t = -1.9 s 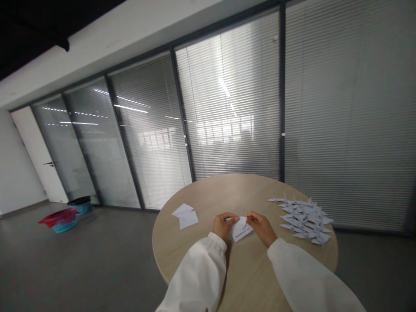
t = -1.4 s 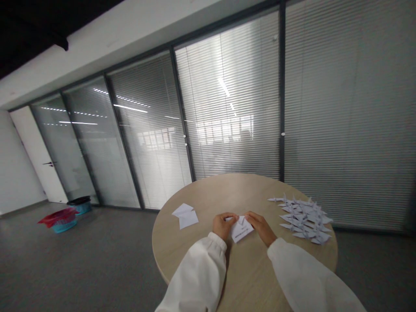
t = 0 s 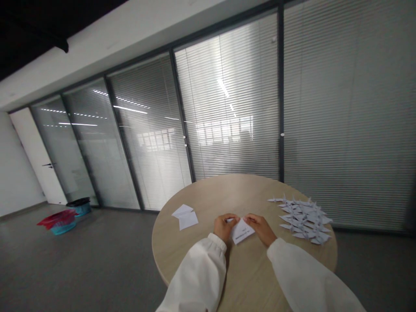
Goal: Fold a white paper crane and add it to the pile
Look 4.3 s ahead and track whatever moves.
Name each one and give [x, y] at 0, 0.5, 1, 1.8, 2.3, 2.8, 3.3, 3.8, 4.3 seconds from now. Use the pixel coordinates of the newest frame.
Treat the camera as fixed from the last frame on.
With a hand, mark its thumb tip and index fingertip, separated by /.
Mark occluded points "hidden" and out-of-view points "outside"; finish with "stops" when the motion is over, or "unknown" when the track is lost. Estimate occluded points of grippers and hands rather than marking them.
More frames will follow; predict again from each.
folded white paper with printed text: [242, 230] [242, 227] [242, 225] [243, 230] [236, 218] [236, 218] [240, 218] [240, 220] [240, 221]
left hand: [239, 218]/[239, 219] [236, 215]/[236, 215] [234, 213]/[235, 209] [235, 212]/[238, 218] [232, 213]/[234, 219] [233, 213]/[234, 218] [240, 218]/[241, 220] [241, 219]/[243, 222] [243, 222]/[244, 225]
right hand: [244, 218]/[243, 224] [247, 215]/[246, 222] [248, 214]/[247, 220] [247, 216]/[245, 219] [248, 223]/[239, 215] [241, 225]/[239, 224] [244, 220]/[245, 221] stops

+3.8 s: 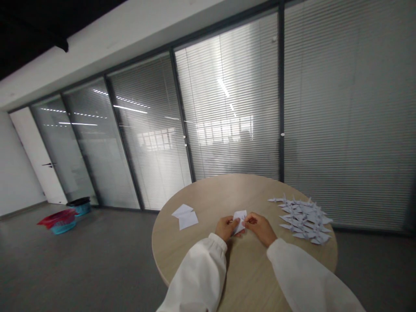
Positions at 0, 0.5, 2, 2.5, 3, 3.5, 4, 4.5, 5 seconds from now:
left hand: [241, 218]/[243, 222] [243, 222]/[245, 225] [240, 218]/[235, 217] [235, 213]/[232, 213] [231, 211]/[231, 206] [230, 210]/[231, 210] [229, 209]/[230, 211] [232, 211]/[231, 213] [234, 212]/[231, 214]
right hand: [243, 223]/[245, 224] [244, 223]/[246, 224] [246, 218]/[248, 212] [244, 220]/[245, 215] stops

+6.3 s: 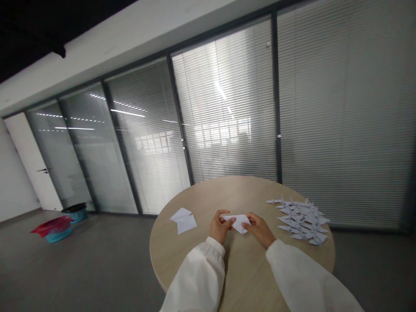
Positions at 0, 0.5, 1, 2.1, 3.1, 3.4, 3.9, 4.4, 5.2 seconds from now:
left hand: [236, 218]/[229, 213] [236, 218]/[231, 215] [239, 222]/[234, 216] [236, 219]/[235, 215] [237, 219]/[237, 215] [241, 225]/[240, 225] [243, 229]/[242, 232] [242, 228]/[241, 230] [240, 226]/[239, 228]
right hand: [241, 224]/[242, 221] [241, 224]/[242, 219] [241, 225]/[242, 221] [241, 224]/[241, 220] [242, 223]/[241, 220] [244, 219]/[245, 215] [243, 221]/[246, 211] [242, 223]/[242, 217] [245, 218]/[245, 213]

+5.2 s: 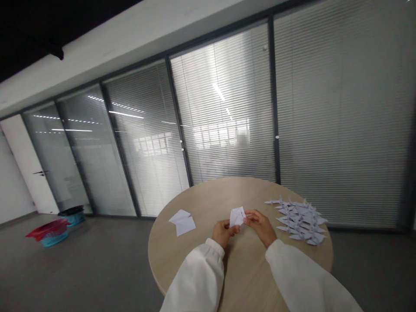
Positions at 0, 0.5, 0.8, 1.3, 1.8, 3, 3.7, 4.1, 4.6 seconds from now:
folded white paper with printed text: [237, 217] [236, 219] [237, 219] [238, 215] [239, 215] [243, 212] stops
left hand: [239, 227]/[239, 229] [240, 226]/[240, 232] [239, 226]/[239, 232] [240, 223]/[240, 229] [240, 223]/[240, 229] [238, 222]/[237, 228] [237, 221]/[236, 227] [240, 225]/[236, 216] [236, 220]/[236, 215]

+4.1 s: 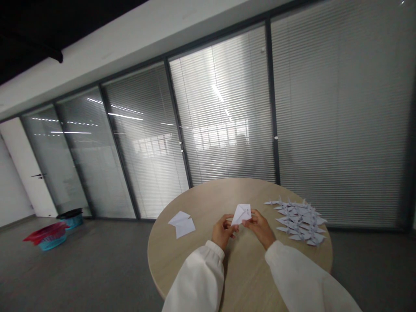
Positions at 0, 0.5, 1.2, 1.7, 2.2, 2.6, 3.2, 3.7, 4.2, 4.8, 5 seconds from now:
folded white paper with printed text: [242, 214] [243, 215] [243, 216] [244, 217] [244, 222] [244, 224] [239, 225] [236, 223] [233, 219] stops
left hand: [239, 226]/[236, 217] [235, 221]/[236, 217] [236, 222]/[236, 214] [237, 223]/[238, 217] [242, 229]/[244, 222] [236, 223]/[239, 220] [236, 222]/[236, 225] [235, 222]/[232, 223] [230, 219]/[227, 221] [230, 221]/[228, 218] [232, 221]/[233, 217]
right hand: [243, 221]/[245, 213] [242, 223]/[242, 213] [241, 223]/[242, 214] [246, 219]/[247, 210] [243, 226]/[245, 210] [242, 227]/[243, 212] [243, 224]/[241, 213] [244, 230]/[237, 228] [246, 232]/[240, 225] [238, 233]/[236, 228] [239, 227]/[240, 227]

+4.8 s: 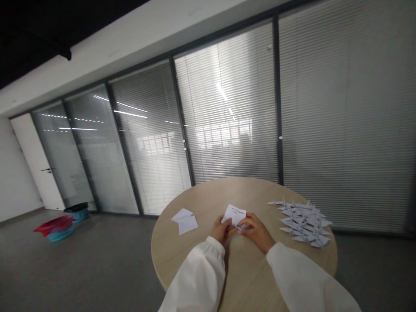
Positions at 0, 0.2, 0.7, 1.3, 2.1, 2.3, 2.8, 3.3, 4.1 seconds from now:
folded white paper with printed text: [235, 216] [236, 215] [240, 215] [240, 218] [241, 215] [242, 215] [242, 217] [244, 216] [247, 221]
left hand: [233, 219]/[230, 217] [234, 219]/[235, 216] [238, 222]/[239, 216] [243, 226]/[242, 221] [237, 220]/[233, 214] [234, 218]/[231, 214] [228, 214]/[230, 213] [235, 217]/[233, 211] [239, 220]/[237, 221]
right hand: [240, 232]/[239, 226] [241, 225]/[242, 225] [245, 219]/[247, 223] [245, 222]/[249, 214] [245, 221]/[244, 219] [245, 220]/[244, 218] [244, 222]/[242, 220] [245, 220]/[243, 220] [246, 220]/[244, 219]

